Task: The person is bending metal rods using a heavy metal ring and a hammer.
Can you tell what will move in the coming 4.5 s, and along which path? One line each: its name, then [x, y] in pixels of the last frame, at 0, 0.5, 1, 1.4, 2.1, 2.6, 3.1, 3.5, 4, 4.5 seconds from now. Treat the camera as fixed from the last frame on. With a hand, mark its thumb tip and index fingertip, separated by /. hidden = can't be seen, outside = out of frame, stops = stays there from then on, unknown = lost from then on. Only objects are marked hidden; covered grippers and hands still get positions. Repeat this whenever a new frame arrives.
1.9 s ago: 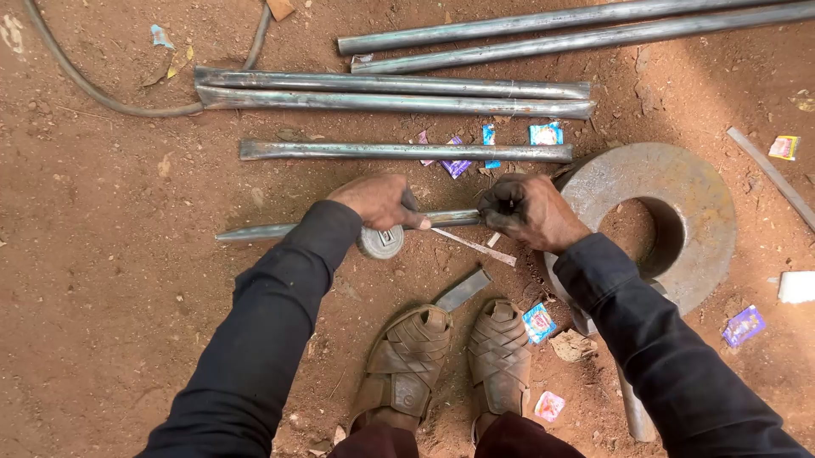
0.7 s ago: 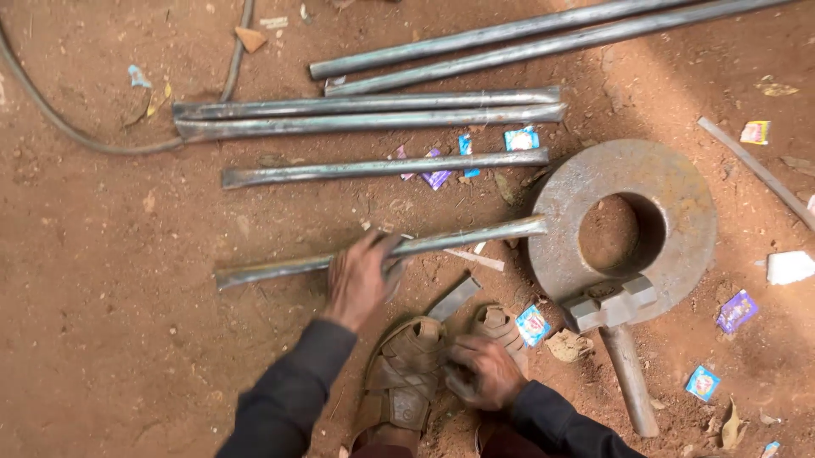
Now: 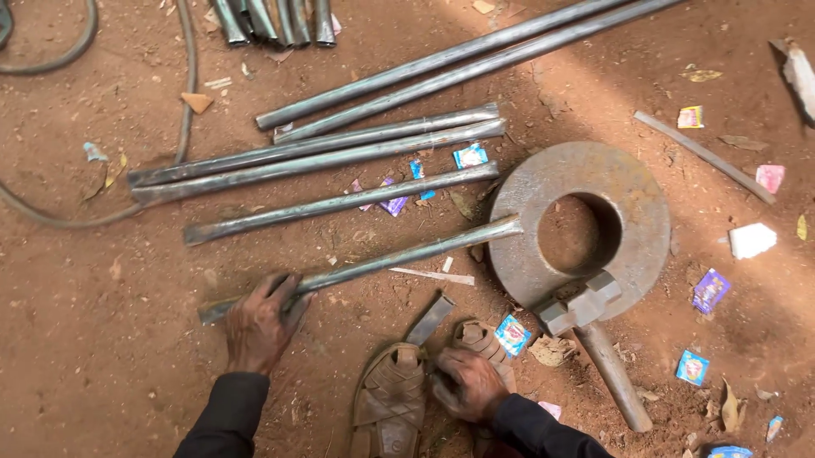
steel rod with flattened ends: [363, 268] [417, 234] [417, 228] [445, 237] stops
round grey tape measure: hidden hidden hidden [426, 340] [529, 299] [467, 300] [481, 310] [616, 285] [710, 309] [710, 309]
flat steel chisel: [430, 319] [430, 319] [430, 319] [430, 319] [430, 319] hidden hidden hidden [441, 297] [388, 274]
left hand: [311, 298]/[299, 280] [356, 257]/[346, 235] [363, 254]/[349, 235] [416, 288]/[409, 251] [553, 361]/[529, 287] [481, 323]/[472, 280] [485, 332]/[491, 290] [486, 314]/[467, 286] [432, 315]/[420, 295] [403, 273]/[383, 235]
right hand: [440, 387]/[439, 372] [438, 375]/[434, 364] [437, 367]/[439, 356] [446, 330]/[434, 333] [558, 306]/[536, 302] [521, 320]/[517, 303] [503, 319]/[500, 306] [654, 299]/[659, 292] [655, 317]/[687, 311] [601, 321]/[623, 299]

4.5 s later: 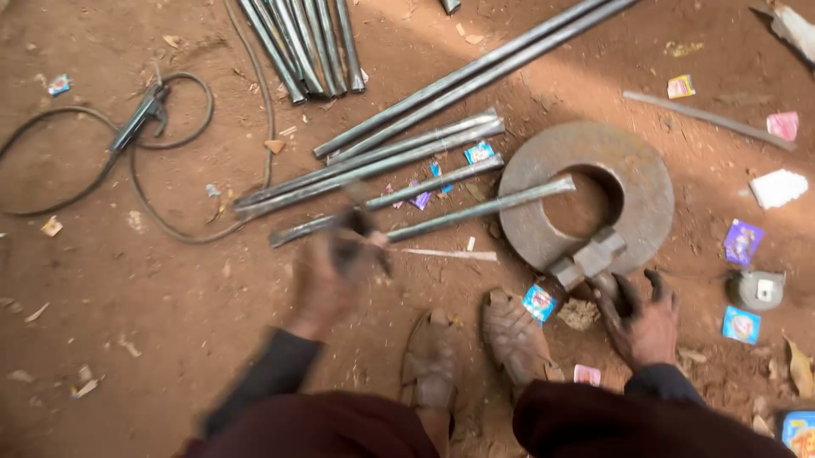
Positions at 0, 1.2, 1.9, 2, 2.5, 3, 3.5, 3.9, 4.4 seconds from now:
flat steel chisel: [363, 229] [392, 196] [425, 215] [426, 225] [450, 239] [442, 239] [427, 183] [429, 168] [436, 171]
sledgehammer with wooden handle: [595, 270] [595, 270] [569, 268] [561, 267] [562, 262] [591, 265] [588, 271] [583, 278] [584, 277]
left hand: [382, 237]/[371, 219] [412, 186]/[400, 189] [425, 205]/[428, 217] [421, 217]/[424, 231] [437, 226]/[440, 243] [434, 227]/[433, 243] [424, 176]/[430, 198] [430, 156]/[432, 180] [437, 160]/[442, 183]
right hand: [602, 299]/[619, 276] [572, 282]/[602, 248] [569, 299]/[590, 282] [562, 306]/[579, 288] [551, 309]/[551, 302] [584, 302]/[601, 284] [571, 300]/[593, 291] [572, 306]/[591, 301] [570, 308]/[590, 302]

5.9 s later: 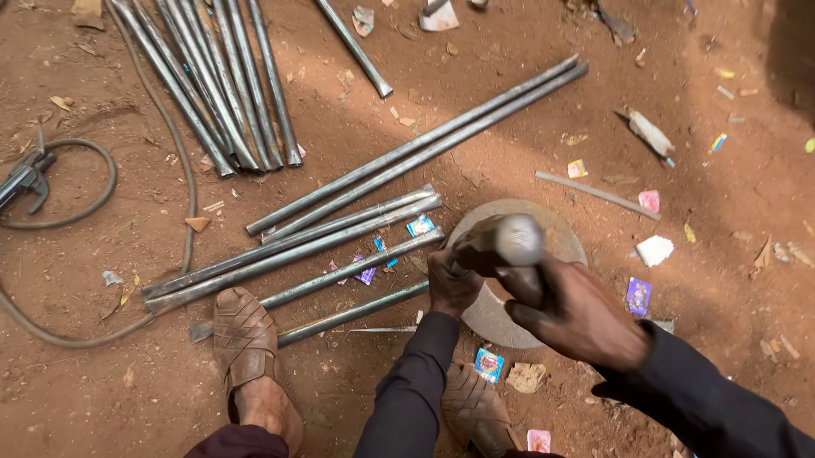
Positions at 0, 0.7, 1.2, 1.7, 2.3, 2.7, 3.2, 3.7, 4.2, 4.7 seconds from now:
steel rod with flattened ends: [388, 300] [388, 300] [388, 300] [388, 300] [388, 300] [388, 300] [388, 300] [401, 292] stops
flat steel chisel: [451, 267] hidden hidden [409, 248] [424, 250] [458, 256] [415, 247] [427, 272] stops
sledgehammer with wooden handle: [504, 251] [490, 240] [503, 264] [556, 268] [567, 271] [595, 243] [528, 307] [506, 310] stops
left hand: [482, 258]/[473, 266] [476, 250]/[477, 247] [477, 258]/[472, 273] [428, 239]/[427, 247] [445, 245]/[445, 258] [474, 252]/[468, 267] [433, 244]/[394, 232] [428, 293]/[422, 282] [428, 299]/[419, 286] [432, 301]/[422, 275]
right hand: [508, 310]/[507, 260] [507, 304]/[501, 254] [532, 278]/[508, 253] [551, 331]/[563, 302] [560, 334]/[578, 319] [538, 295]/[536, 265] [538, 353]/[545, 328] [542, 347]/[547, 323] [540, 347]/[546, 321] [533, 350]/[544, 321]

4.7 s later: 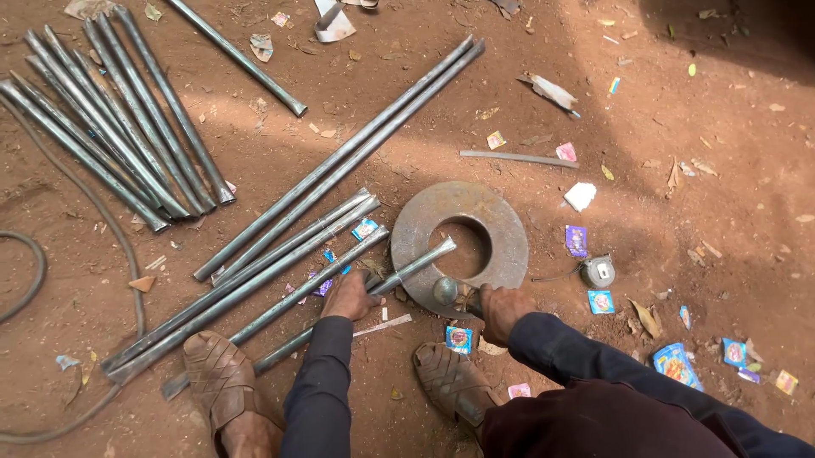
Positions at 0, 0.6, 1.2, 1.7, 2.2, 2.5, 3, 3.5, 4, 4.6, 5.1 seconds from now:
flat steel chisel: [372, 282] [346, 253] [354, 259] [354, 260] [354, 261] [381, 259] [387, 257] [341, 259] [363, 255] [397, 249] [385, 253]
sledgehammer with wooden handle: [452, 294] [449, 293] [451, 293] [450, 292] [452, 293] [454, 290] [554, 177] [466, 213] [481, 228] [480, 206] [444, 229]
left hand: [384, 303]/[370, 281] [380, 237]/[367, 259] [358, 242]/[363, 257] [358, 244]/[365, 261] [360, 246]/[367, 256] [393, 247]/[389, 253] [402, 246]/[398, 258] [365, 353]/[373, 350] unknown
right hand: [489, 325]/[494, 295] [490, 313]/[492, 296] [490, 314]/[493, 292] [487, 318]/[491, 296] [490, 317]/[494, 294] [489, 321]/[486, 297] [468, 237]/[467, 220] [478, 269]/[475, 233] [492, 287]/[512, 284] [476, 264]/[470, 224] [466, 285]/[458, 241]

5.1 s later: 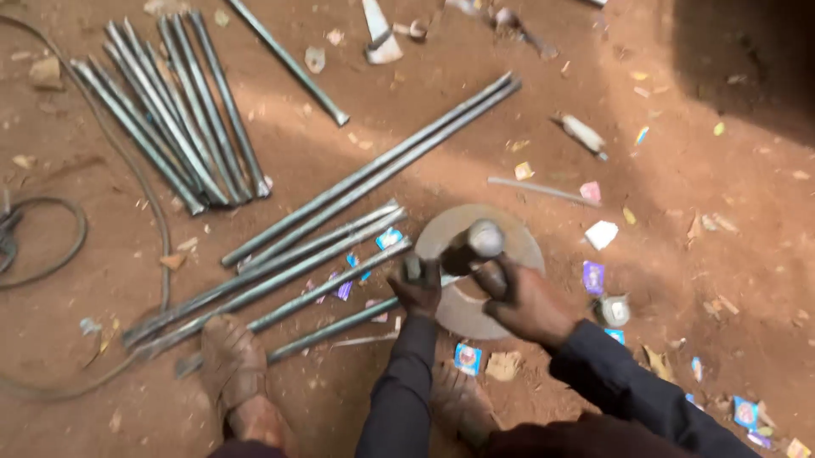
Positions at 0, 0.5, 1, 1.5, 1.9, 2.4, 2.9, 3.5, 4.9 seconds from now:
steel rod with flattened ends: [376, 310] [376, 315] [369, 297] [475, 180] [501, 167] stops
steel rod with flattened ends: [297, 303] [297, 303] [297, 303] [297, 303] [303, 304] [333, 306] [368, 327] stops
flat steel chisel: [413, 268] [358, 305] [347, 310] [455, 205] [315, 296] [333, 307] [369, 324] [369, 321] [377, 283]
sledgehammer with wooden handle: [476, 251] [506, 310] [497, 315] [489, 320] [487, 318] stops
left hand: [435, 260]/[428, 265] [372, 307]/[363, 305] [357, 310]/[349, 303] [459, 207]/[452, 203] [322, 299]/[308, 285] [344, 313]/[331, 305] [380, 330]/[369, 327] [379, 329]/[368, 326] [369, 270]/[378, 287]
right hand: [493, 308]/[489, 264] [538, 353]/[538, 330] [532, 347]/[534, 324] [526, 352]/[529, 320] [526, 346]/[527, 321] [525, 350]/[527, 326] [518, 342]/[522, 325] [519, 343]/[520, 317] [519, 349]/[520, 318]

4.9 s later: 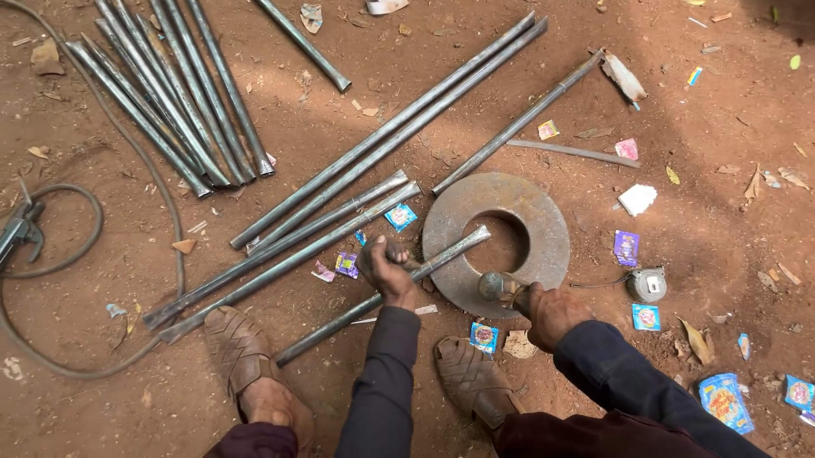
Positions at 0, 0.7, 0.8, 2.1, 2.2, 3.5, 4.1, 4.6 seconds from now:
flat steel chisel: [387, 253] [398, 251] [399, 249] [409, 250] [410, 250] [389, 238] [402, 270] [402, 268]
sledgehammer with wooden handle: [500, 289] [499, 289] [500, 288] [502, 291] [502, 290] [498, 206] [521, 280] [518, 285]
left hand: [378, 240]/[388, 258] [385, 238]/[398, 257] [385, 239]/[398, 256] [397, 239]/[407, 258] [398, 239]/[407, 258] [406, 220]/[397, 228] [420, 284]/[401, 281] [415, 286]/[404, 274]
right hand: [539, 319]/[542, 286] [540, 321]/[542, 288] [539, 322]/[542, 290] [543, 322]/[544, 288] [543, 324]/[543, 290] [499, 267]/[504, 240] [548, 330]/[548, 309] [549, 334]/[551, 313]

